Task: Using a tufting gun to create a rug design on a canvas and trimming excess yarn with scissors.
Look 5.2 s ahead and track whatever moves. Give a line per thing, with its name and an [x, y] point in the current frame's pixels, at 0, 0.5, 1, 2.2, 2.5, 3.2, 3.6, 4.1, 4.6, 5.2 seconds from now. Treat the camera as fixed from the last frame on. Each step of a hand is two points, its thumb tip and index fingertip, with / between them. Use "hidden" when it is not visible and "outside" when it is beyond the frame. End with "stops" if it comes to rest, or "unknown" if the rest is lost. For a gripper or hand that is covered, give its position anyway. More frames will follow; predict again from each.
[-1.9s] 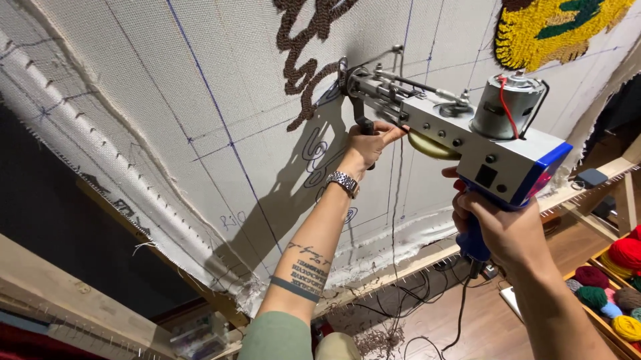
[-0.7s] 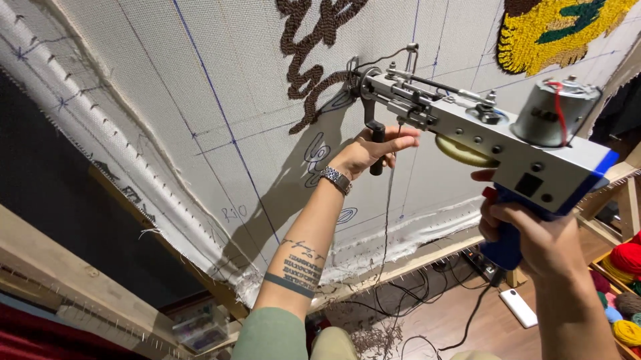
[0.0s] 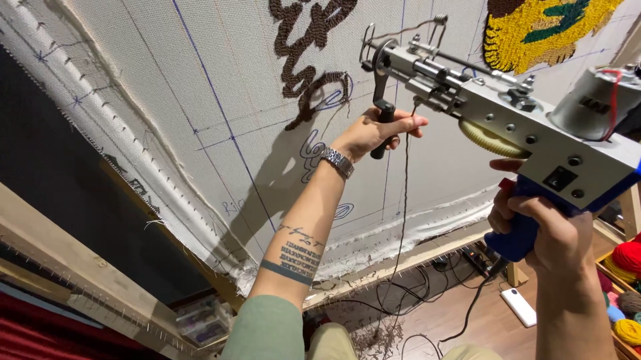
silver and blue tufting gun: [531, 135] [537, 145] [537, 147] [498, 164] [495, 161] [488, 157] [455, 146] [435, 146] [433, 135] [437, 123]
left hand: [418, 125]/[425, 122] [342, 100]/[357, 101] [358, 106]/[344, 104] [405, 167]/[411, 149] [414, 162]/[416, 163] [412, 169]/[402, 174] [404, 151]/[402, 150] [389, 146]/[387, 141] [386, 140]/[382, 132] [384, 129]/[384, 123]
right hand: [515, 202]/[494, 164] [522, 209]/[499, 174] [523, 211]/[502, 174] [497, 222]/[477, 187] [493, 220]/[474, 186] [486, 217]/[466, 183] [449, 203]/[447, 180] [421, 198]/[421, 188] [424, 192]/[421, 177] [423, 173]/[418, 165]

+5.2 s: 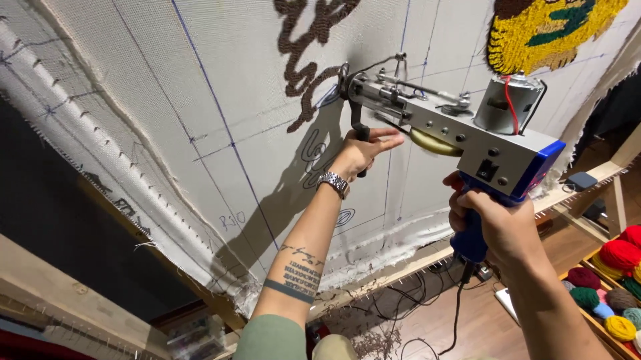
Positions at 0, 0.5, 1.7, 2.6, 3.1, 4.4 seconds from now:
silver and blue tufting gun: [466, 138] [467, 134] [553, 164] [562, 172] [532, 172] [517, 169]
left hand: [401, 141]/[399, 134] [400, 138]/[396, 131] [431, 159]/[442, 155] [441, 166]/[451, 167] [437, 179]/[435, 186] [427, 169]/[428, 171]
right hand: [460, 197]/[452, 187] [459, 192]/[456, 183] [554, 241]/[521, 201] [568, 248]/[537, 209] [541, 239]/[517, 205] [524, 235]/[500, 202]

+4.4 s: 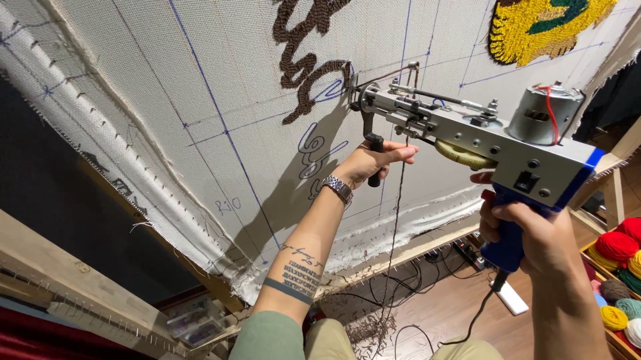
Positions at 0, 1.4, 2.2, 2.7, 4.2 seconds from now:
silver and blue tufting gun: [496, 149] [447, 124] [457, 110] [482, 122] [555, 162]
left hand: [412, 151]/[415, 153] [381, 125]/[384, 120] [385, 110]/[387, 105] [400, 121]/[389, 121] [338, 90]/[362, 95]
right hand: [496, 209]/[477, 180] [441, 179]/[437, 168] [451, 163]/[446, 154] [475, 184]/[458, 153] [541, 223]/[515, 186]

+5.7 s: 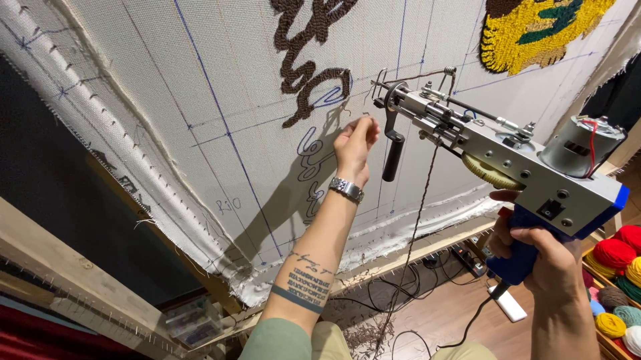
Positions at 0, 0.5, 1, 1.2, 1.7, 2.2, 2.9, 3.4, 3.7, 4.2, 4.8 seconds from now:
silver and blue tufting gun: [524, 172] [518, 175] [519, 178] [517, 179] [519, 178] [507, 166] [493, 148] [459, 138] [435, 135] [436, 127] [441, 115]
left hand: [372, 122]/[371, 120] [351, 91]/[354, 94] [365, 126]/[362, 122] [368, 123]/[371, 158] [405, 169]/[407, 142] [420, 161]/[419, 167] [413, 155]/[410, 159] [398, 136]/[396, 135] [385, 129]/[379, 128] [383, 121]/[378, 118] [370, 120]/[377, 109]
right hand: [513, 230]/[494, 193] [510, 232]/[492, 200] [511, 234]/[488, 201] [511, 235]/[488, 202] [518, 238]/[488, 202] [511, 226]/[483, 191] [497, 210]/[474, 180] [456, 198]/[445, 172] [428, 189]/[432, 190] [426, 180]/[427, 165] [435, 168]/[430, 153]

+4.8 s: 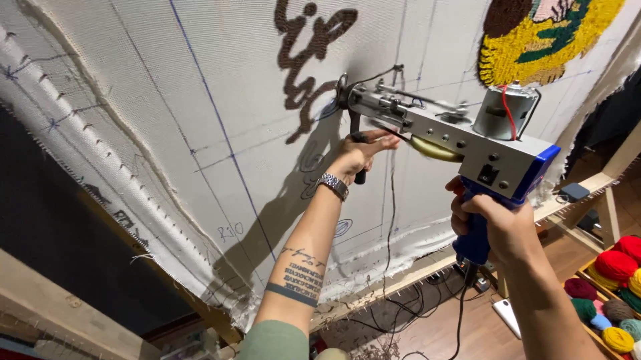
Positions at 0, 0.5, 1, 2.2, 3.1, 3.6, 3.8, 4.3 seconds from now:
silver and blue tufting gun: [466, 143] [478, 145] [556, 171] [583, 186] [573, 196] [551, 197] [542, 194] [536, 188]
left hand: [386, 146]/[391, 133] [405, 142]/[406, 141] [437, 165]/[443, 163] [378, 127]/[381, 125] [382, 153]/[376, 152] [428, 190]/[426, 174] [441, 183]/[435, 177] [433, 191]/[428, 192]
right hand: [466, 203]/[459, 186] [479, 210]/[459, 188] [569, 252]/[527, 207] [580, 259]/[540, 214] [573, 268]/[534, 223] [562, 269]/[525, 224] [560, 268]/[526, 228] [555, 263]/[516, 221]

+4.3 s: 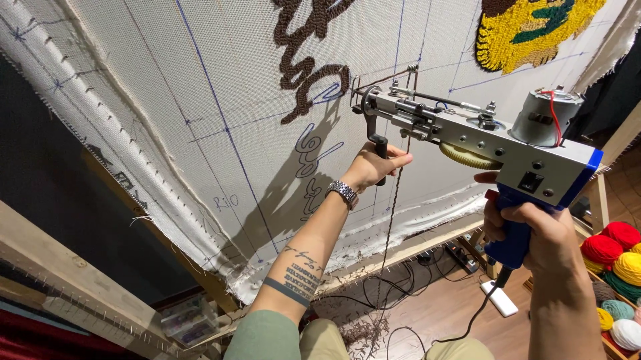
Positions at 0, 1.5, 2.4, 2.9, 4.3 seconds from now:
silver and blue tufting gun: [500, 150] [441, 130] [444, 111] [447, 106] [547, 128]
left hand: [412, 158]/[409, 160] [389, 134]/[383, 126] [385, 116]/[381, 110] [389, 111]/[384, 102] [429, 119]/[426, 128]
right hand: [505, 210]/[477, 177] [432, 184]/[431, 173] [439, 160]/[435, 145] [444, 156]/[438, 143] [540, 197]/[508, 153]

